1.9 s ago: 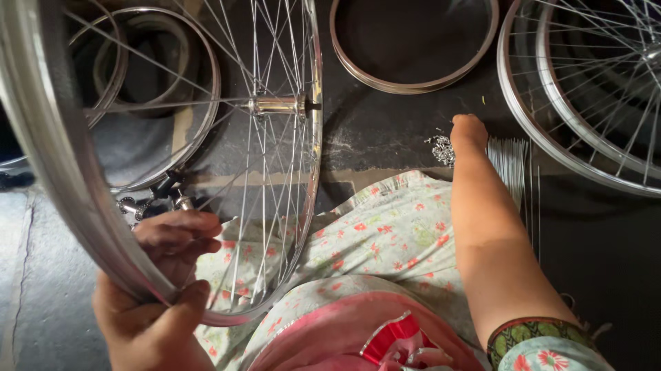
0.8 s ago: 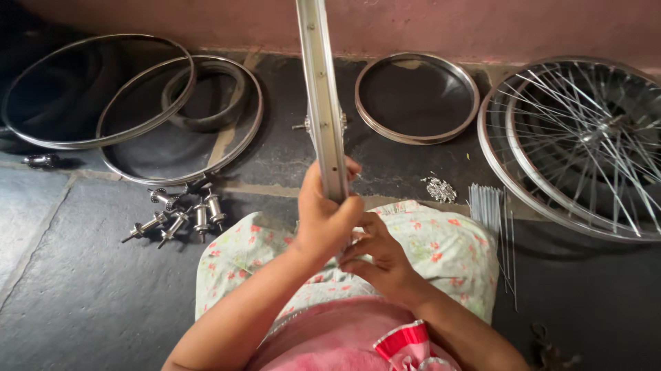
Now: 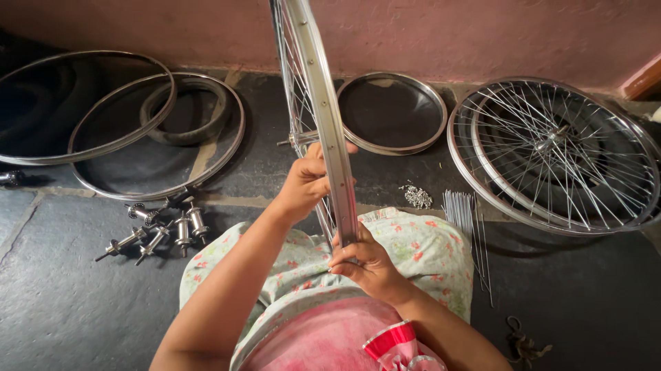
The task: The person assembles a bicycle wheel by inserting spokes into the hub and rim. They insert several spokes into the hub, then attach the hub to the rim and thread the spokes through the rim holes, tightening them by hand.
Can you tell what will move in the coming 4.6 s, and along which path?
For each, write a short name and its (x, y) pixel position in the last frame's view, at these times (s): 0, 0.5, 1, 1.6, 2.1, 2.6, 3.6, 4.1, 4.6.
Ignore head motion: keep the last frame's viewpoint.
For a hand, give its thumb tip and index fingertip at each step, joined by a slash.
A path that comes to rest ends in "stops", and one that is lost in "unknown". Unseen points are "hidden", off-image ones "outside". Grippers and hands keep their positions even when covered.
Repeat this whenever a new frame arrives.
spoked silver bicycle wheel: (313, 129) (311, 140) (310, 138) (305, 137) stops
small spoke nipple: (330, 271) (340, 272) (379, 197) (347, 179) (345, 182) hidden hidden hidden hidden
left hand: (341, 187)/(345, 182) (340, 185)/(345, 185) (342, 183)/(348, 183) (337, 186)/(344, 183) (334, 185)/(344, 182) (342, 192)/(351, 182) (349, 204)/(357, 213) (342, 205)/(351, 212) (342, 207)/(353, 210)
right hand: (331, 274)/(332, 265) (344, 276)/(343, 269) (386, 202)/(388, 193) (349, 188)/(347, 178) (350, 194)/(346, 184) (348, 201)/(349, 197) (361, 234)/(386, 209) (357, 236)/(381, 210) (360, 236)/(381, 210)

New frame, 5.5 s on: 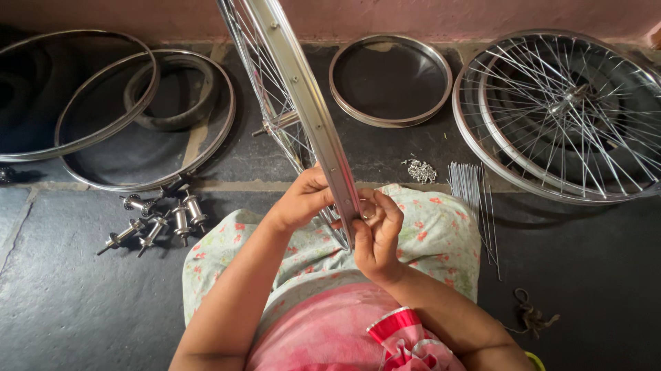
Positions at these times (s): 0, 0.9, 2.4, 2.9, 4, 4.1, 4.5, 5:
spoked silver bicycle wheel: (291, 117) (251, 106) (259, 92) (258, 86) (240, 84) (238, 80) (236, 89) outside
left hand: (336, 195)/(348, 199) (221, 9)/outside outside outside outside outside (194, 38)/(161, 4) (239, 94)/(172, 23)
right hand: (358, 221)/(378, 194) (267, 247)/(263, 208) (302, 169)/(297, 129) (302, 57)/(292, 3) (274, 208)/(261, 223) (273, 205)/(265, 216) (281, 213)/(278, 217) (406, 139)/(413, 121)

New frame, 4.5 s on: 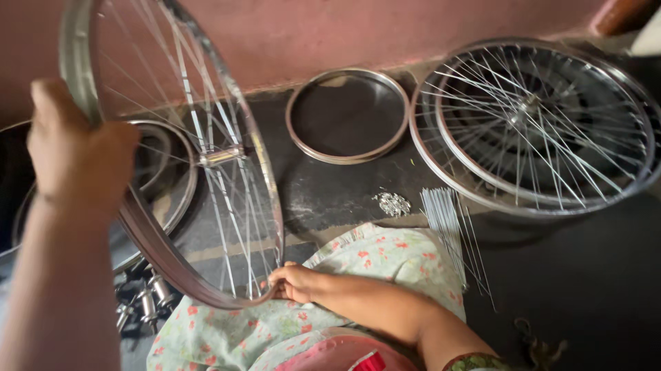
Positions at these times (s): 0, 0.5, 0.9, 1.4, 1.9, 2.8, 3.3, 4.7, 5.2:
spoked silver bicycle wheel: (191, 155) (253, 45) (463, 83) (541, 170) (542, 145) (529, 183) (535, 182) (589, 155) (580, 176)
left hand: (118, 129)/(74, 105) (145, 202)/(37, 158) (356, 165)/(339, 145) (435, 216)/(419, 204) (390, 276)/(399, 264) (238, 313)/(233, 302) (243, 315)/(239, 302) stops
right hand: (258, 273)/(255, 278) (371, 175)/(376, 155) (531, 215)/(551, 191) (656, 288)/outside (653, 222)/outside (599, 224)/(640, 221) (413, 213)/(394, 179) (520, 240)/(490, 221) (507, 248)/(493, 229)

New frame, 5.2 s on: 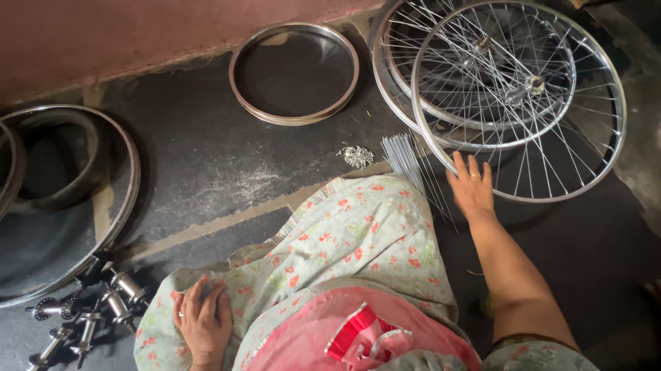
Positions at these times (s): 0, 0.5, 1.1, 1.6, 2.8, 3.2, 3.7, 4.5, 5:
silver wheel hub: (127, 285) (127, 285) (127, 285) (127, 285) (144, 275) (194, 211) (218, 227) (226, 223) (229, 221)
left hand: (224, 294)/(220, 285) (224, 292)/(221, 283) (235, 290)/(232, 281) (242, 288)/(239, 280) (159, 270)/(119, 267) (218, 205)/(197, 191) (230, 217)/(216, 214) (240, 213)/(224, 208) (244, 211)/(226, 206)
right hand: (460, 182)/(447, 168) (461, 190)/(449, 178) (427, 183)/(430, 167) (408, 187)/(409, 170) (412, 163)/(413, 149) (410, 152)/(412, 147) (421, 182)/(431, 169) (434, 176)/(439, 178) (426, 181)/(427, 172)

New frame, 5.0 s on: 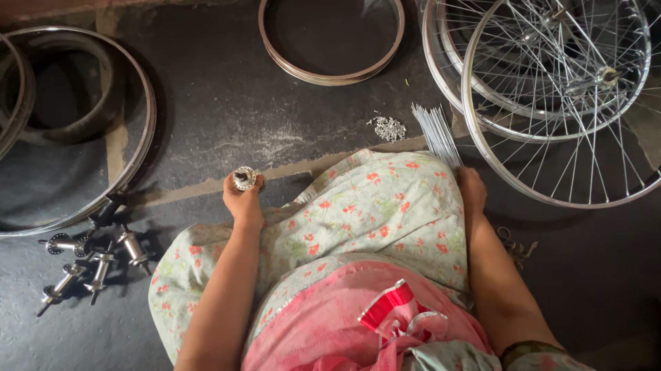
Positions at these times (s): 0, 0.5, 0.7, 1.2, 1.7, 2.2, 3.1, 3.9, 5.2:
silver wheel hub: (245, 179) (243, 183) (242, 186) (241, 187) (249, 179) (257, 176) (265, 178) (262, 162) (276, 165)
handful of metal spokes: hidden (441, 123) (438, 120) (431, 116) (436, 139) (367, 137) (320, 101) (332, 85) (316, 142)
left hand: (261, 171)/(242, 164) (260, 177)/(242, 169) (257, 180)/(240, 172) (255, 182)/(238, 173) (264, 172)/(245, 161) (272, 170)/(253, 158) (281, 175)/(266, 163) (277, 155)/(259, 148) (284, 170)/(273, 154)
right hand: (451, 165)/(454, 155) (453, 146)/(456, 132) (455, 140)/(452, 125) (445, 136)/(449, 133) (457, 163)/(459, 161) (368, 130)/(356, 134) (312, 107)/(312, 104) (312, 110)/(316, 104) (292, 145)/(292, 141)

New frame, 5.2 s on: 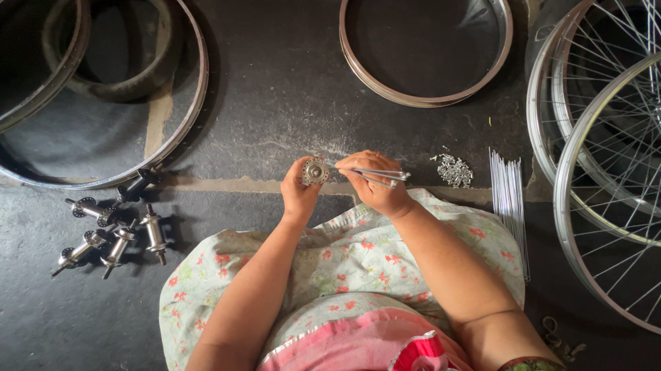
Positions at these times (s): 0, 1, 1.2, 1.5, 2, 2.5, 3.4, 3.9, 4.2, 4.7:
silver wheel hub: (315, 172) (312, 171) (311, 171) (312, 171) (313, 170) (313, 171) (312, 173) (310, 156) (325, 125) (317, 156)
handful of metal spokes: (370, 173) (366, 187) (372, 182) (366, 176) (411, 134) (398, 138) (364, 178) (376, 194) (377, 46) (577, 21)
left hand: (322, 178)/(315, 158) (321, 174)/(310, 158) (321, 174)/(310, 158) (322, 174)/(310, 159) (324, 174)/(310, 159) (323, 175)/(311, 159) (324, 174)/(312, 159) (319, 164)/(309, 138) (340, 141)/(328, 108) (338, 170)/(319, 124)
right hand: (341, 168)/(344, 166) (338, 175)/(344, 172) (341, 172)/(346, 171) (344, 166)/(348, 164) (366, 148)/(370, 144) (357, 152)/(365, 150) (336, 173)/(344, 173) (340, 175)/(348, 174) (364, 131)/(386, 97) (503, 168)/(543, 100)

